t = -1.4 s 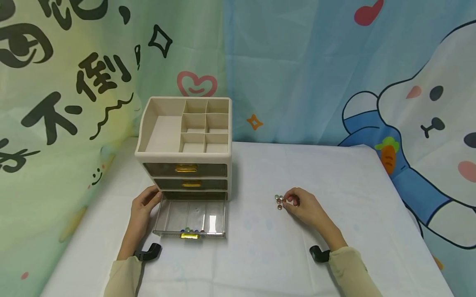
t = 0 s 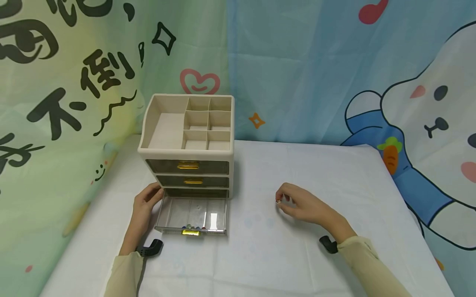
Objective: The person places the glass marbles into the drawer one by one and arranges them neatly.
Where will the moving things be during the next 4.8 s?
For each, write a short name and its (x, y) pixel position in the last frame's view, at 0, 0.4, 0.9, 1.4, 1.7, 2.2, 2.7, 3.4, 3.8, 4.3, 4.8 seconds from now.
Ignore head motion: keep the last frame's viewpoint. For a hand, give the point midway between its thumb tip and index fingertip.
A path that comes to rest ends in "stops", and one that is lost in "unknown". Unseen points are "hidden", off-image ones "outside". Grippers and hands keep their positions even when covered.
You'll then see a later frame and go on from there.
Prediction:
orange-red glass marble: (278, 202) (265, 201) (245, 199) (222, 203) (212, 208) (204, 214) (203, 221) hidden hidden (204, 224) (204, 224)
right hand: (282, 202) (270, 201) (251, 200) (230, 203) (219, 208) (211, 214) (210, 221) (212, 223) (213, 223) (210, 219) (215, 212)

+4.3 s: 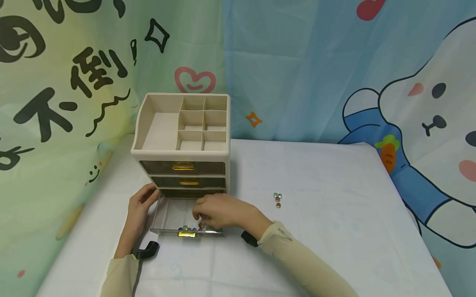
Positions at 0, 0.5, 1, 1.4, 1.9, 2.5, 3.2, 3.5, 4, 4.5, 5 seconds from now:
right hand: (207, 221) (212, 213) (231, 204) (249, 196) (275, 183) (289, 186) (287, 190) stops

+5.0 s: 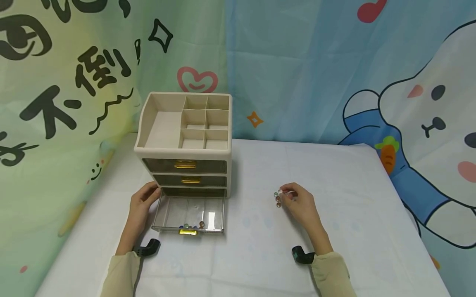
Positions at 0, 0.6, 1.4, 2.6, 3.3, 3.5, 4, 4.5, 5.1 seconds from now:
clear whitish glass marble: (280, 192) (266, 189) (234, 201) (200, 212) (197, 221) (196, 222) hidden hidden hidden
right hand: (285, 191) (271, 189) (241, 202) (207, 212) (202, 223) (203, 225) (202, 227) (202, 225) (208, 218)

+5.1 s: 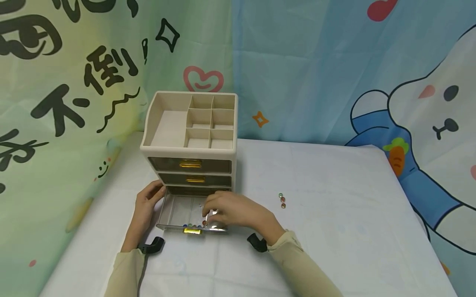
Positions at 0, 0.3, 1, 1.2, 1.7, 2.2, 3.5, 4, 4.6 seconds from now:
right hand: (213, 217) (223, 212) (248, 202) (259, 195) (279, 194) (292, 197) (287, 203) (288, 204) (283, 204)

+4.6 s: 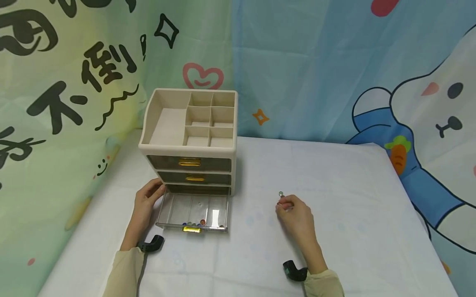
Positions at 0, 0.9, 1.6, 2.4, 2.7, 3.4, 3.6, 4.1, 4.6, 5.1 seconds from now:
amber glass marble: (279, 205) (254, 200) (235, 200) (204, 207) (197, 210) (197, 218) (198, 219) (198, 221) stops
right hand: (283, 203) (258, 199) (240, 201) (211, 208) (204, 209) (205, 221) (206, 222) (206, 224) (206, 224) (208, 221)

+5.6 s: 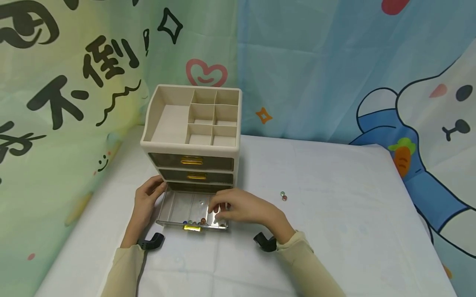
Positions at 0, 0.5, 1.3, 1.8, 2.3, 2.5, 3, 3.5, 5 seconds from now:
right hand: (219, 214) (234, 208) (264, 198) (282, 192) (291, 190) (291, 190) (288, 191) (287, 193) (283, 189)

